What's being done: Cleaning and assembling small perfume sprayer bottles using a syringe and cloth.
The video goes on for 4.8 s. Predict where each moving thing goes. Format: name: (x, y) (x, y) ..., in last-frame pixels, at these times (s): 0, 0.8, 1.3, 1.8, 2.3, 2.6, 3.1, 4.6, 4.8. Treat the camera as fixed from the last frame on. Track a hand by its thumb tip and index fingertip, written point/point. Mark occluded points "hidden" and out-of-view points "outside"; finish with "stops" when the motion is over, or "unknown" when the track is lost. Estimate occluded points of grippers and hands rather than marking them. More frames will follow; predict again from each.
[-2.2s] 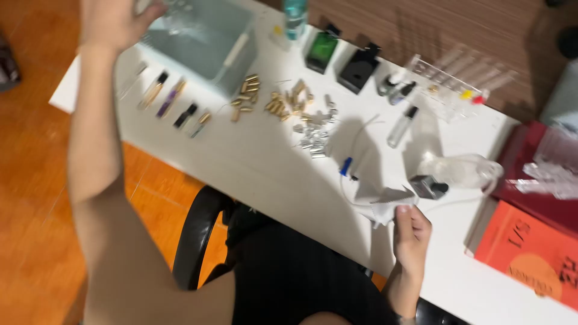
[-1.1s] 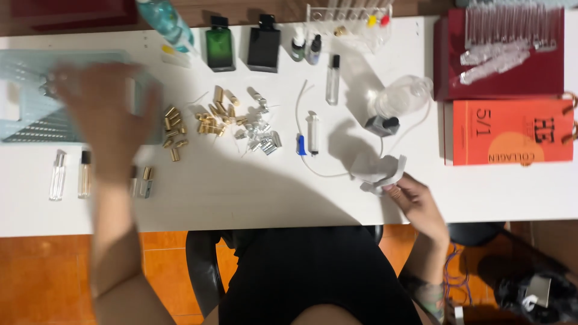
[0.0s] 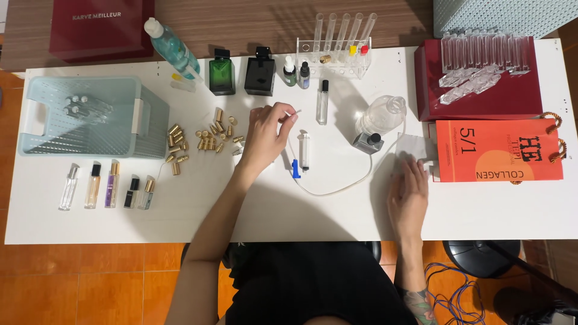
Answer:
plastic syringe: (305, 151) (339, 135) (375, 117) (366, 122) (358, 123) (355, 122) (358, 121) (350, 130) (349, 131)
clear tube with blue clamp: (295, 169) (292, 182) (286, 159) (296, 146) (292, 142) (284, 152) (290, 144) (270, 134) (295, 143)
left hand: (295, 118)/(291, 115) (286, 140)/(287, 135) (305, 130)/(305, 124) (305, 127)/(304, 119) (301, 114)/(303, 107) (302, 116)/(306, 107) (304, 114)/(304, 106) (288, 112)/(299, 114) (285, 113)/(297, 115)
right hand: (398, 176)/(401, 163) (309, 167)/(309, 155) (355, 130)/(360, 90) (344, 138)/(347, 104) (340, 137)/(344, 108) (338, 134)/(341, 106) (339, 132)/(341, 104) (335, 142)/(337, 114) (332, 142)/(337, 117)

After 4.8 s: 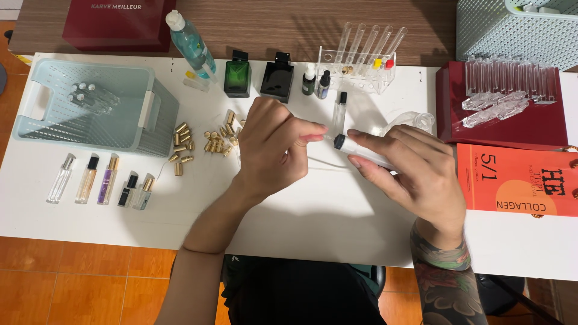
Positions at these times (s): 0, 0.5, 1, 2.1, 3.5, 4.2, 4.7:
plastic syringe: (367, 152) (367, 144) (381, 145) (484, 119) (378, 120) (359, 119) (343, 110)
clear tube with blue clamp: (309, 158) (320, 160) (296, 150) (335, 134) (299, 93) (313, 77) (296, 75)
left hand: (304, 126)/(317, 129) (302, 125)/(321, 127) (339, 136)/(335, 129) (336, 123)/(342, 139) (359, 106)/(387, 115) (339, 89)/(367, 113) (321, 70)/(349, 91)
right hand: (352, 161)/(359, 135) (352, 154)/(360, 130) (364, 158)/(371, 128) (460, 119)/(479, 102) (384, 143)/(409, 115) (360, 149)/(356, 159) (349, 166)/(348, 172)

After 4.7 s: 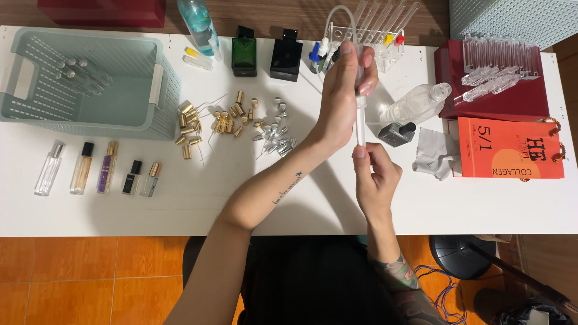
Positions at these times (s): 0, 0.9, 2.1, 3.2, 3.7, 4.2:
plastic syringe: (359, 90) (373, 95) (495, 127) (476, 104) (473, 104) (498, 113)
clear tube with blue clamp: (315, 52) (325, 65) (338, 126) (365, 131) (365, 136) (361, 193)
left hand: (345, 47)/(370, 70) (363, 51)/(388, 76) (432, 143)/(437, 141) (414, 118)/(410, 114) (411, 119)/(412, 118) (403, 121)/(400, 135)
right hand: (361, 147)/(359, 154) (373, 161)/(366, 168) outside/(533, 141) outside/(519, 118) outside/(522, 118) outside/(551, 131)

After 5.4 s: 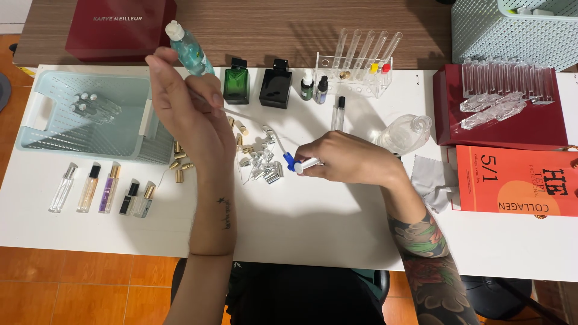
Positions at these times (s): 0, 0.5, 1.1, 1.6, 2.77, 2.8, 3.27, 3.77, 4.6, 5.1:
plastic syringe: (312, 163) (338, 152) (343, 143) (341, 139) (488, 120) (507, 118) (510, 88) (495, 86) (539, 101) (556, 107)
clear tube with blue clamp: (290, 162) (308, 134) (302, 120) (303, 119) (295, 183) (294, 182) (298, 151) (305, 151) stops
left hand: (152, 68)/(186, 61) (308, 142)/(315, 103) (294, 113)/(297, 100) (285, 98)/(290, 98) (284, 159)/(287, 155) (284, 159)/(288, 156) (292, 136)/(294, 118) (305, 139)/(299, 117) (312, 142)/(313, 124) (311, 141)/(312, 123)
right hand: (304, 175)/(298, 160) (338, 158)/(315, 152) (312, 157)/(309, 124) (313, 142)/(311, 125) (482, 115)/(466, 104) (502, 113)/(485, 103) outside/(526, 109) (555, 60)/(512, 103) outside (531, 112)/(553, 127)

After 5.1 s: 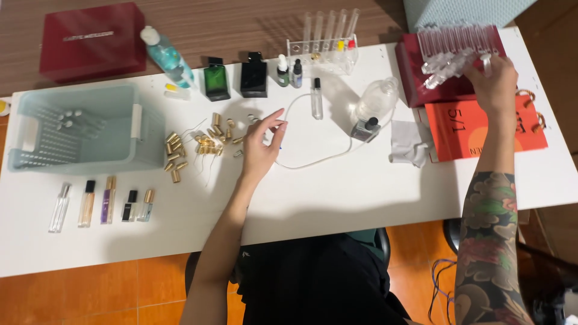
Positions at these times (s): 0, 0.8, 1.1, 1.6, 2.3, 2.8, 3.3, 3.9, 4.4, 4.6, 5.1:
plastic syringe: (486, 63) (434, 82) (339, 120) (316, 134) (364, 63) (411, 50) (391, 44) (377, 51) (367, 61) (366, 65) (363, 65)
small clear glass bottle: hidden (397, 73) (331, 85) (308, 104) (296, 80) (336, 64) (343, 61) (334, 63) (329, 67) (323, 72) (332, 71)
left hand: (285, 126)/(281, 110) (285, 128)/(285, 112) (295, 134)/(288, 117) (304, 144)/(291, 129) (304, 112)/(297, 93) (337, 111)/(326, 89) (341, 115)/(334, 99) (340, 116)/(331, 99) (339, 119)/(329, 103) (340, 121)/(331, 103) (339, 125)/(331, 106)
right hand: (468, 72)/(487, 81) (409, 84)/(412, 64) (335, 120)/(313, 102) (320, 133)/(295, 117) (349, 78)/(368, 18) (419, 49)/outside (398, 39)/outside (386, 52)/(417, 13) (384, 46)/(400, 29) (384, 49)/(400, 36) (364, 62)/(391, 34)

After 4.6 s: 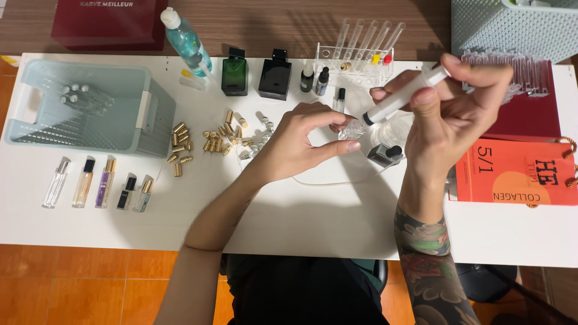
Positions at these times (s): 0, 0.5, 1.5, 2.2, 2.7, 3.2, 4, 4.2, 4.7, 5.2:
plastic syringe: (399, 98) (396, 102) (460, 99) (463, 97) (448, 98) (387, 99) (388, 117) (388, 124) (386, 137) (391, 128)
clear tube with blue clamp: (298, 181) (298, 181) (298, 181) (283, 162) (293, 154) (197, 28) hidden hidden hidden hidden
small clear glass bottle: (350, 131) (362, 139) (308, 143) (313, 140) stops
left hand: (355, 148)/(349, 125) (353, 154)/(348, 129) (309, 151)/(309, 137) (285, 118)/(286, 109) (315, 110)/(310, 110) (317, 117)/(315, 113) (310, 120)/(310, 107) (316, 120)/(320, 106) (335, 128)/(342, 118) (332, 125)/(335, 115)
right hand: (426, 88)/(448, 74) (399, 99)/(439, 73) (484, 84)/(528, 71) (487, 79)/(526, 69) (475, 77)/(514, 72) (405, 96)/(422, 78) (403, 120)/(415, 104) (394, 130)/(397, 110) (375, 145)/(392, 127) (379, 137)/(390, 117)

